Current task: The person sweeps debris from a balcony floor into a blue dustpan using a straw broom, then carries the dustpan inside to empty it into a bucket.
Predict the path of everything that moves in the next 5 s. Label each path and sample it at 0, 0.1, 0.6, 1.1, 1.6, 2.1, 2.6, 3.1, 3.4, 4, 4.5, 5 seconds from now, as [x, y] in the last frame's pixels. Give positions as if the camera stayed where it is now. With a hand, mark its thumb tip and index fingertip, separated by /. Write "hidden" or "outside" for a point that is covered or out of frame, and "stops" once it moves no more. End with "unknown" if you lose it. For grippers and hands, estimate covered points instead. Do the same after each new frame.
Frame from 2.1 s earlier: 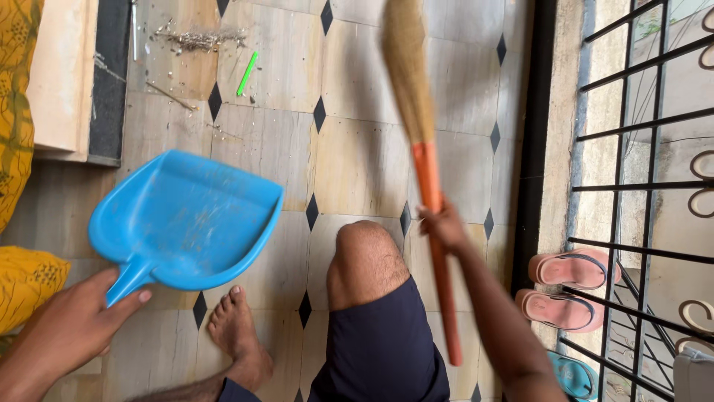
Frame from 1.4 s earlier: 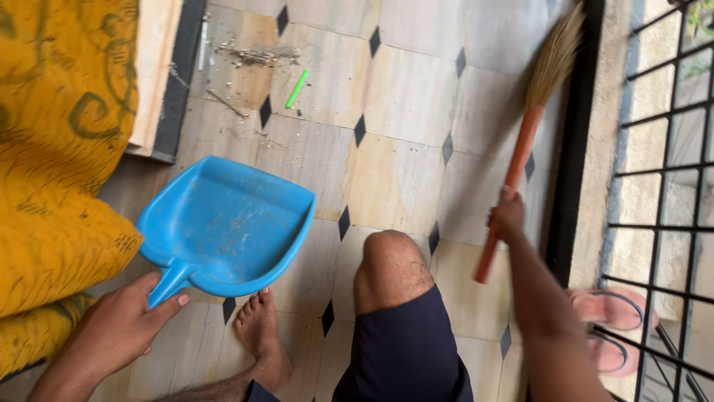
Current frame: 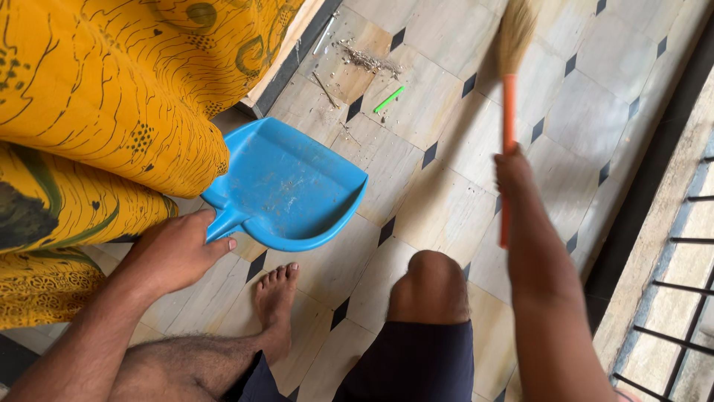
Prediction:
blue plastic dustpan: [286, 186] [287, 184] [306, 177] [295, 177] [282, 179] [265, 204] [280, 175] [280, 159] [264, 163] [239, 183] [236, 189] [259, 165]
straw broom with orange handle: [510, 95] [470, 78] [419, 84] [453, 138] [434, 120] [327, 87] [375, 74] [544, 163] [513, 223] [491, 217] [521, 262] [487, 160]
left hand: [235, 246]/[212, 247] [236, 242]/[214, 242] [258, 224]/[239, 226] [242, 230]/[222, 232] [231, 231]/[210, 237] [212, 248]/[190, 259] [227, 218]/[204, 227] [228, 196]/[207, 198] [207, 204]/[184, 211] [184, 223]/[163, 240] [181, 239]/[162, 257] [195, 235]/[173, 248]
right hand: [493, 156]/[513, 140] [462, 145]/[479, 125] [480, 154]/[480, 117] [478, 215]/[490, 187] [459, 205]/[464, 180] [328, 171]/[338, 152] [387, 172]/[397, 151] [534, 221]/[540, 204] [519, 267]/[518, 261] [521, 239]/[544, 231] [561, 280]/[578, 262] [529, 189]/[560, 187]

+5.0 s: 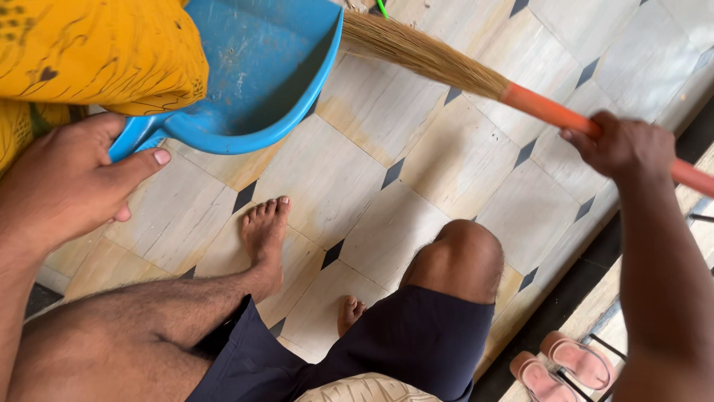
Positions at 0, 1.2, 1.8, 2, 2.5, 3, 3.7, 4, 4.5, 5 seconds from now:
blue plastic dustpan: [245, 73] [213, 44] [192, 36] [184, 53] [177, 33] [161, 14] [180, 6] [91, 12] [78, 36] [125, 58]
straw broom with orange handle: [524, 100] [418, 111] [432, 123] [466, 86] [487, 64] outside outside [530, 126] [242, 186] [428, 155]
left hand: [160, 160]/[132, 173] [123, 151]/[94, 159] [104, 142]/[70, 154] [105, 148]/[65, 159] [94, 144]/[64, 155] [76, 141]/[51, 159] [81, 103]/[42, 102] [45, 81]/[20, 85] [34, 91]/[10, 66] [71, 135]/[41, 156]
right hand: [567, 143]/[603, 144] [440, 130]/[462, 134] [453, 146]/[472, 147] [485, 119]/[509, 129] [501, 114]/[484, 123] [316, 23]/[292, 30] [401, 38]/[389, 48] [544, 182]/[555, 163] [287, 201]/[300, 190] [459, 182]/[474, 165]

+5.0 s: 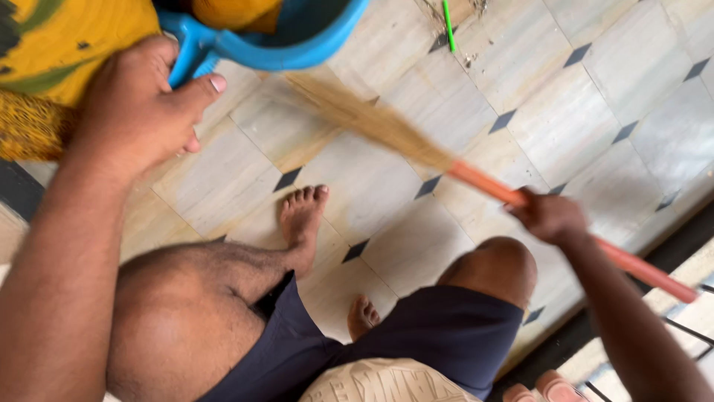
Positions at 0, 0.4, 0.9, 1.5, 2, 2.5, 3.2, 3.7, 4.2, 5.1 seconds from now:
blue plastic dustpan: [284, 31] [327, 32] [373, 81] [410, 36] [364, 73] [391, 50] [390, 39] [391, 44] [399, 40] [422, 8]
straw broom with orange handle: [471, 176] [320, 127] [491, 206] [588, 201] [493, 199] [510, 165] [564, 68] [495, 114] [470, 140] [559, 115]
green plastic straw: [448, 25] [448, 25] [448, 25] [448, 25] [448, 25] [448, 25] [448, 25] [412, 48] [409, 63] [404, 84]
pile of dirt and debris: outside outside outside outside outside outside outside [398, 21] [390, 34] [378, 55]
thin brown twig: [421, 7] [421, 7] [421, 7] [421, 7] [421, 7] [421, 7] [421, 7] hidden hidden [385, 3]
left hand: [224, 82]/[196, 94] [267, 76]/[240, 89] [285, 116]/[258, 124] [327, 63]/[313, 46] [326, 100]/[318, 86] [342, 71]/[339, 57] [349, 63]/[344, 57] [353, 68]/[348, 63] [348, 70]/[342, 65] [369, 46]/[362, 34]
right hand: [497, 205]/[512, 194] [347, 151]/[366, 152] [517, 230]/[535, 222] [599, 247]/[614, 264] [482, 241]/[485, 245] [511, 208]/[520, 210] [577, 119]/[597, 103] [532, 154]/[541, 138] [511, 182]/[509, 160] [575, 168]/[598, 144]

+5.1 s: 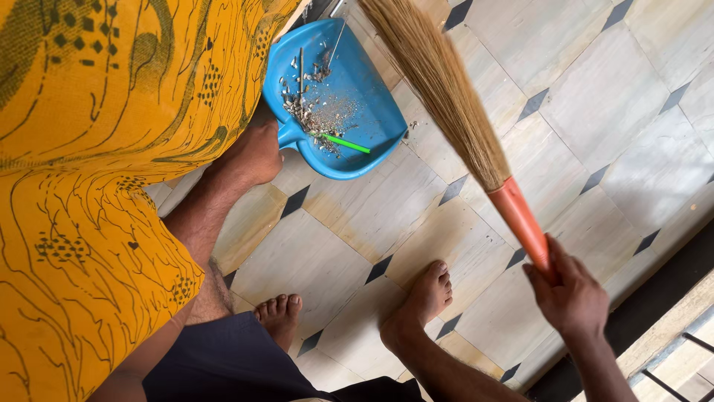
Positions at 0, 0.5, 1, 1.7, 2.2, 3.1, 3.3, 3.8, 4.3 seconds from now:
blue plastic dustpan: [332, 100] [338, 103] [345, 100] [349, 98] [352, 100] [359, 100] [362, 97] [363, 93] [369, 86]
straw broom with orange handle: [508, 199] [557, 158] [574, 131] [564, 105] [567, 115] [606, 139] [602, 157] [595, 183] [577, 174]
green plastic straw: [346, 143] [351, 146] [360, 143] [360, 141] [358, 143] [360, 144] [360, 142] [353, 136] [356, 130]
pile of dirt and debris: [312, 114] [322, 114] [330, 111] [328, 110] [326, 110] [329, 112] [329, 110] [321, 106] [325, 99]
thin brown twig: [301, 74] [311, 74] [315, 71] [316, 72] [320, 72] [328, 72] [330, 71] [330, 69] [335, 63]
left hand: [275, 159]/[267, 141] [282, 159]/[274, 140] [287, 158]/[278, 140] [293, 161]/[281, 143] [295, 159]/[282, 143] [302, 156]/[291, 137] [303, 155]/[292, 137] [307, 152]/[296, 136] [312, 147]/[299, 135]
right hand: [526, 267]/[551, 237] [560, 233]/[595, 207] [575, 202]/[603, 177] [554, 163]/[567, 149] [564, 168]/[577, 158] [588, 189]/[579, 189] [584, 214]/[581, 211] [575, 235]/[608, 227] [551, 231]/[589, 213]

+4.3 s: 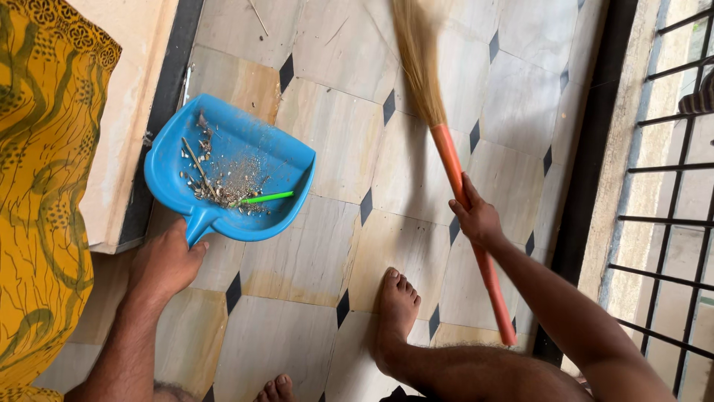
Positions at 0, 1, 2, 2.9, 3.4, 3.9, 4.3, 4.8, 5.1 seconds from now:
blue plastic dustpan: [230, 170] [270, 148] [304, 140] [331, 122] [307, 90] [319, 80] [369, 48] [312, 12] outside
straw broom with orange handle: [445, 145] [553, 138] [569, 166] [561, 139] [605, 33] outside outside outside outside
green plastic straw: [267, 198] [303, 178] [333, 174] [356, 160] [345, 126] [363, 122] [397, 94] [347, 55] [377, 10]
pile of dirt and debris: [226, 185] [266, 158] [297, 150] [320, 132] [304, 103] [316, 96] [355, 70] [299, 37] outside
thin brown twig: [196, 164] [242, 138] [275, 129] [302, 115] [276, 83] [286, 69] [335, 46] [279, 14] outside
left hand: [205, 245]/[189, 240] [242, 217]/[231, 206] [269, 209]/[258, 199] [302, 199]/[287, 189] [304, 182]/[287, 186] [324, 177]/[305, 181] [344, 136]/[326, 127] [299, 104]/[281, 100] [324, 63]/[305, 57]
right hand: [453, 200]/[473, 170] [529, 221]/[521, 220] [522, 236]/[550, 226] [521, 219]/[547, 208] [541, 119]/[562, 108] [556, 57]/[563, 52] [475, 37]/[484, 19] outside [698, 24]/outside

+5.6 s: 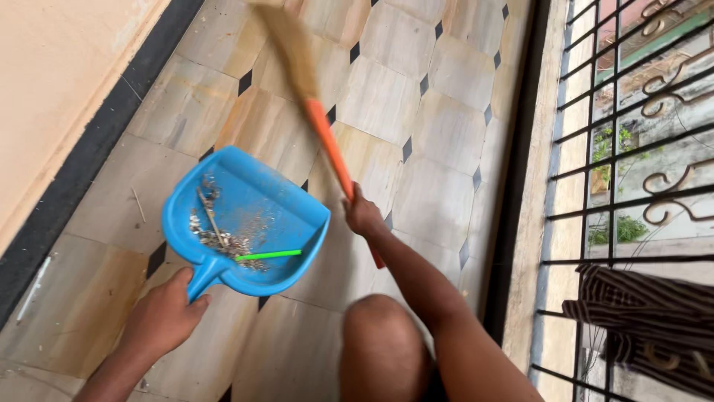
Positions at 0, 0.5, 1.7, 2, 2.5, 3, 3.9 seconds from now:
blue plastic dustpan: [243, 223] [172, 268] outside outside outside outside outside
straw broom with orange handle: [320, 121] [462, 91] [392, 130] [254, 177] [298, 192] [306, 230] [275, 254]
green plastic straw: [269, 255] [225, 277] outside outside outside outside outside
pile of dirt and debris: [226, 237] [169, 288] outside outside outside outside outside
thin brown twig: [210, 216] [140, 284] outside outside outside outside hidden
left hand: [212, 298]/[196, 286] [197, 358]/[180, 364] outside outside outside outside outside
right hand: [350, 200]/[363, 183] [441, 139]/[440, 144] [400, 201]/[405, 196] [329, 247]/[332, 224] [349, 270]/[359, 243] [374, 311]/[375, 283] [375, 336]/[376, 310]

